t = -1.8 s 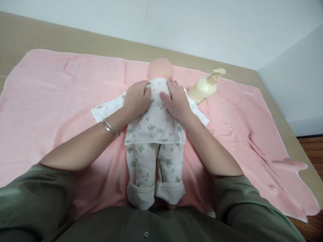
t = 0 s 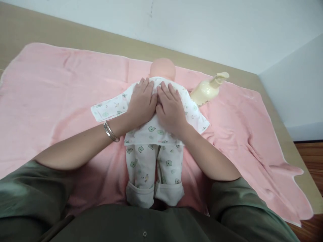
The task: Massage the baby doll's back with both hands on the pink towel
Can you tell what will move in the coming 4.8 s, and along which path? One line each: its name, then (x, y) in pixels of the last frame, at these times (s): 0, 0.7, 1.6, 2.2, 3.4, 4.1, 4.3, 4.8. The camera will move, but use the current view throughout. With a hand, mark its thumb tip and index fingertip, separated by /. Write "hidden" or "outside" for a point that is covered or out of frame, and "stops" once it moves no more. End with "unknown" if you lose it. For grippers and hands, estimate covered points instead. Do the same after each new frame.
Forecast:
right hand: (159, 102)/(156, 86) (162, 95)/(165, 81) (158, 103)/(157, 86) (158, 102)/(159, 88) (160, 92)/(166, 81) (163, 94)/(168, 82) (164, 93)/(168, 83) (165, 92)/(169, 82)

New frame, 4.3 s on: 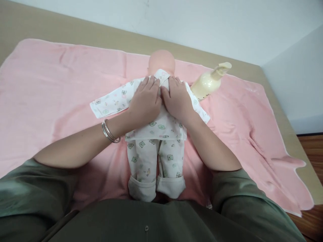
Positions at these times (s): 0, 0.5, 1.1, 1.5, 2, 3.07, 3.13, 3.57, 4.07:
left hand: (159, 93)/(158, 79) (158, 93)/(154, 79) (156, 85)/(154, 75) (157, 83)/(155, 76) (154, 82)/(155, 77) (152, 84)/(155, 76) (151, 84)/(155, 76) (165, 56)/(175, 63) (199, 40)/(218, 45)
right hand: (163, 87)/(168, 76) (164, 86)/(169, 75) (161, 93)/(165, 79) (173, 85)/(167, 67) (163, 91)/(157, 69) (163, 85)/(159, 71) (173, 77)/(168, 58) (243, 46)/(254, 10) (211, 50)/(199, 48)

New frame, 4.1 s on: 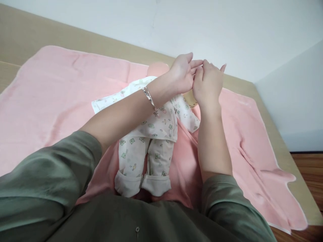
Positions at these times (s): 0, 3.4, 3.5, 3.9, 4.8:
right hand: (199, 65)/(190, 63) (103, 132)/(107, 67) (123, 111)/(132, 58) (147, 104)/(141, 93) (155, 98)/(165, 86)

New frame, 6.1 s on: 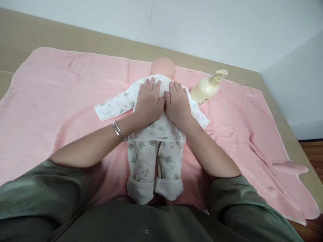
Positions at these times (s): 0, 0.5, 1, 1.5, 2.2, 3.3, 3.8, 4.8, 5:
left hand: (161, 95)/(160, 82) (164, 97)/(162, 83) (162, 93)/(162, 86) (158, 88)/(158, 85) (161, 94)/(160, 89) (159, 92)/(156, 86) (153, 87)/(155, 91) (157, 89)/(159, 91) (154, 85)/(154, 92)
right hand: (166, 93)/(170, 82) (167, 86)/(170, 76) (164, 92)/(169, 81) (162, 97)/(167, 88) (165, 90)/(168, 83) (164, 89)/(168, 82) (160, 100)/(165, 87) (163, 94)/(167, 87) (161, 96)/(165, 89)

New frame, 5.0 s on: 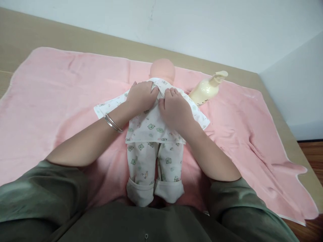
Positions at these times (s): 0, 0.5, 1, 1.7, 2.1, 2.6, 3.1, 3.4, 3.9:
left hand: (154, 86)/(154, 93) (156, 91)/(157, 93) (160, 94)/(161, 89) (155, 87)/(154, 94) (156, 90)/(156, 90) (153, 86)/(151, 93) (152, 86)/(151, 94) (156, 92)/(155, 92) (154, 88)/(156, 92)
right hand: (162, 97)/(165, 90) (163, 95)/(166, 88) (166, 89)/(167, 84) unknown

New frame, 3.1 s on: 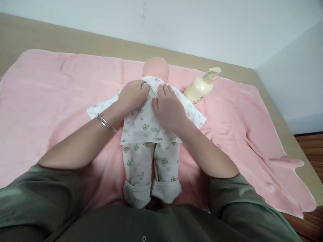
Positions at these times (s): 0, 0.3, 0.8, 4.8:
left hand: (146, 85)/(146, 94) (151, 91)/(150, 91) (148, 87)/(150, 91) (147, 88)/(147, 78)
right hand: (156, 98)/(160, 84) (158, 90)/(161, 81) (155, 97)/(156, 84) unknown

